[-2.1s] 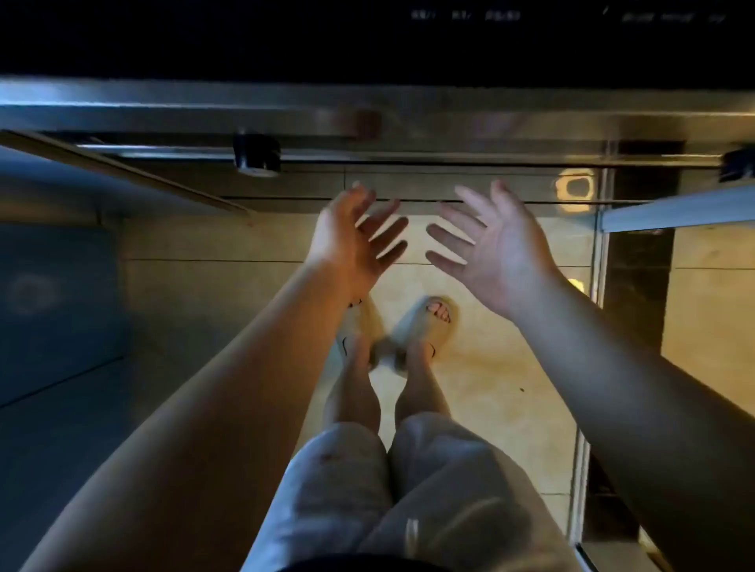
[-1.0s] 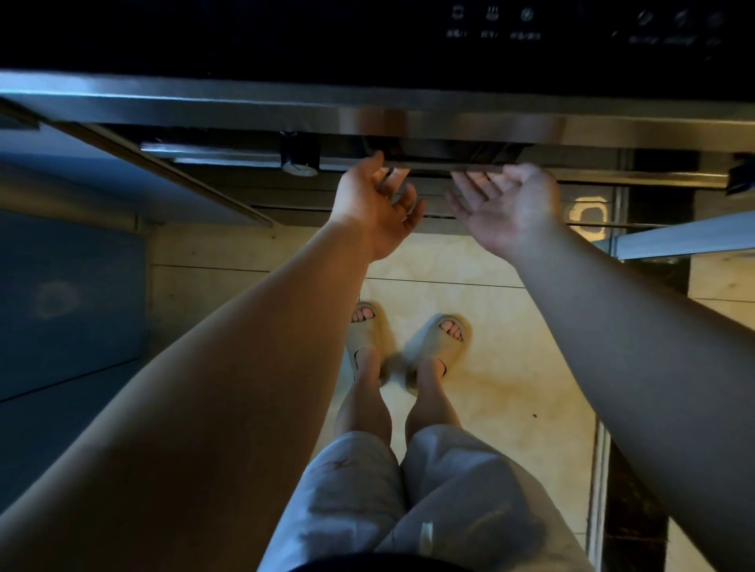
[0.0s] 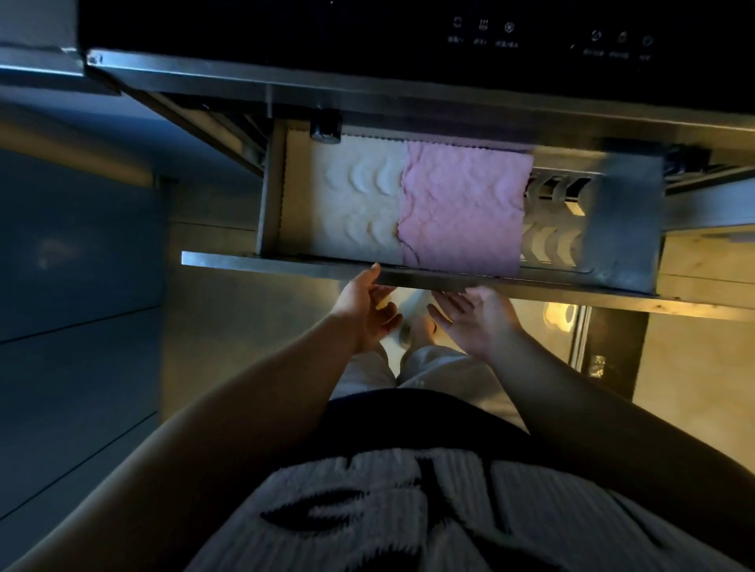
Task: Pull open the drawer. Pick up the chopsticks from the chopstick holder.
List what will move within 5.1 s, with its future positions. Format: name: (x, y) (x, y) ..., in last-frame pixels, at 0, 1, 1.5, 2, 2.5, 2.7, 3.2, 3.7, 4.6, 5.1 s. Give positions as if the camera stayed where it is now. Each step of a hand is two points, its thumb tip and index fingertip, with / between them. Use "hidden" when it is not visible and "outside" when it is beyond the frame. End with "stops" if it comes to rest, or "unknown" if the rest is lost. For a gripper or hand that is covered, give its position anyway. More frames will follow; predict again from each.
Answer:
steel drawer with cloth liners: (454, 218) (428, 219) stops
left hand: (382, 270)/(396, 283) (325, 361)/(323, 357) outside/(98, 554) outside outside outside outside outside outside outside
right hand: (463, 291)/(446, 283) (373, 329)/(366, 318) (151, 561)/(85, 522) outside outside outside outside outside outside outside

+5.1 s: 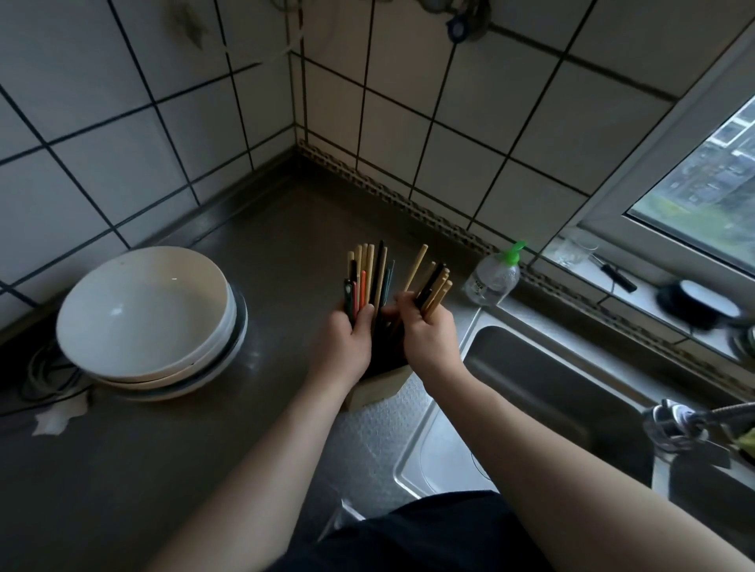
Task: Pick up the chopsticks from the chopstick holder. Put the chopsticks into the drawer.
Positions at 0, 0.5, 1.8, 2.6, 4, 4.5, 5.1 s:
small bunch of colored chopsticks: (357, 301) (355, 301) outside hidden hidden outside outside
large bunch of wooden chopsticks: (422, 304) (438, 310) outside hidden hidden outside outside
left hand: (368, 302)/(366, 324) (364, 298)/(379, 307) outside unknown
right hand: (406, 293)/(391, 301) (438, 286)/(424, 279) outside unknown

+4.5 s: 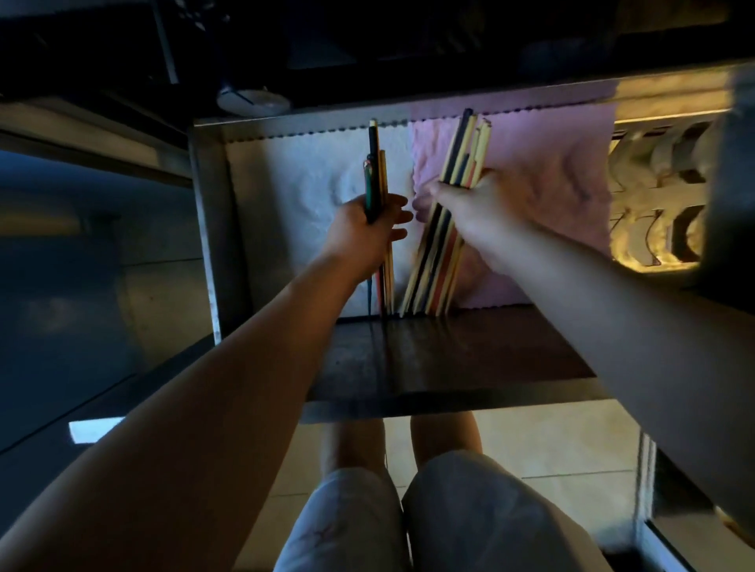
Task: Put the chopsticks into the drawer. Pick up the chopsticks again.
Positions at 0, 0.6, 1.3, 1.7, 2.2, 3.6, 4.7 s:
small bunch of colored chopsticks: (377, 218) (382, 223) (373, 249) (373, 249) (373, 249) hidden hidden
large bunch of wooden chopsticks: (446, 218) (422, 216) (429, 253) (429, 253) (429, 253) hidden hidden
left hand: (392, 208)/(398, 207) (380, 229)/(370, 216) (439, 331)/(347, 243) unknown
right hand: (431, 184)/(423, 198) (439, 196)/(455, 182) (534, 307)/(542, 171) unknown

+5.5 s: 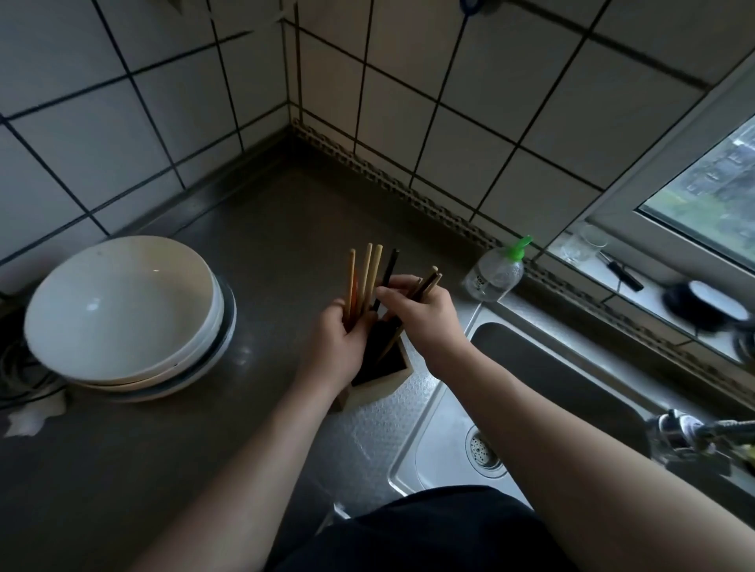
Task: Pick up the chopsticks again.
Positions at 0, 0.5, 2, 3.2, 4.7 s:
bunch of tan and orange chopsticks: (361, 297) (345, 290) (321, 298) outside hidden
bunch of mostly dark chopsticks: (403, 309) (422, 318) (411, 309) outside hidden
left hand: (372, 308)/(372, 310) (354, 296)/(369, 297) (328, 299)/(345, 290) outside unknown
right hand: (378, 291)/(379, 288) (410, 288)/(388, 306) (392, 298)/(381, 302) outside unknown

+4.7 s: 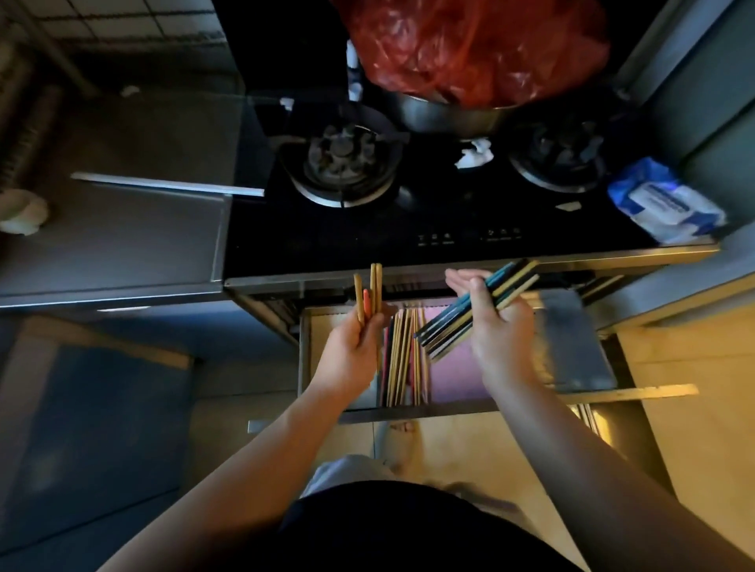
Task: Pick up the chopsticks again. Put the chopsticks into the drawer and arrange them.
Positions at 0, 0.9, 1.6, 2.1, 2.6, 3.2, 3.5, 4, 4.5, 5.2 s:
bunch of tan and orange chopsticks: (369, 307) (395, 351) (395, 352) hidden hidden hidden hidden hidden hidden hidden
bunch of mostly dark chopsticks: (478, 309) (425, 347) (427, 351) hidden hidden hidden hidden hidden hidden hidden
few pale bamboo chopsticks: hidden hidden hidden (430, 346) (428, 348) (435, 343) (454, 346) (460, 346) (447, 343) (437, 343)
left hand: (378, 319)/(394, 314) (400, 349)/(398, 350) (395, 363)/(387, 353) (397, 364)/(390, 368) (397, 362)/(391, 370) (389, 361)/(387, 360) (397, 361)/(391, 362) (396, 359)/(396, 363) (391, 355)/(389, 356) (391, 355)/(389, 349)
right hand: (474, 282)/(457, 276) (417, 332)/(413, 337) (434, 349)/(434, 344) (427, 349)/(435, 342) (424, 347)/(437, 344) (427, 339)/(431, 345) (446, 342)/(446, 347) (453, 341)/(470, 334) (444, 332)/(440, 339) (432, 342)/(428, 345)

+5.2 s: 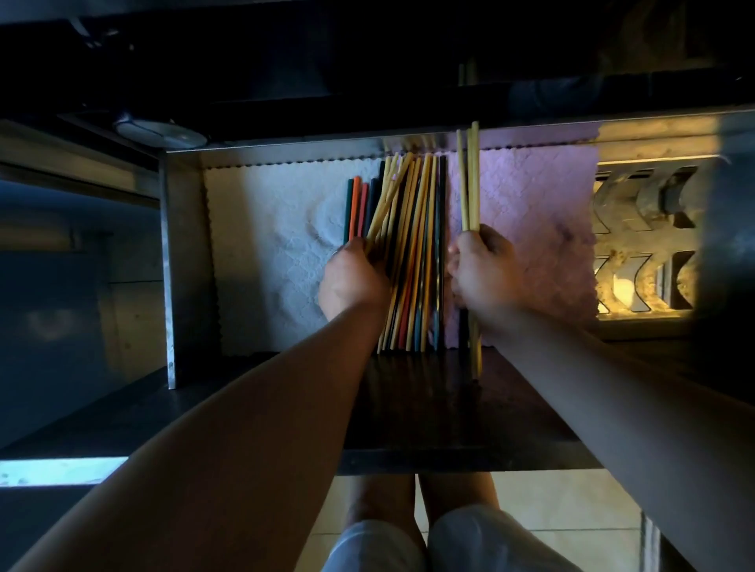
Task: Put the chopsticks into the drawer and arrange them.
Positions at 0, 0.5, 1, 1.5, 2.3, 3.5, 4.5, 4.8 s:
few pale bamboo chopsticks: (373, 242) (378, 236) (383, 238) (342, 239) (350, 245) (328, 256) (395, 244) (392, 247)
few pale bamboo chopsticks: (472, 245) (470, 244) (471, 247) (442, 249) (437, 244) (411, 243) (475, 253) (467, 255)
left hand: (370, 259)/(367, 246) (363, 244)/(367, 235) (380, 251)/(374, 251) (353, 242)/(351, 257) (352, 252)/(357, 261) (337, 262)/(346, 268) (410, 255)/(398, 257) (400, 255)/(391, 260)
right hand: (459, 242)/(451, 250) (459, 243)/(449, 249) (458, 239)/(447, 247) (421, 238)/(426, 247) (419, 232)/(424, 248) (390, 233)/(407, 238) (444, 231)/(453, 247) (437, 231)/(446, 243)

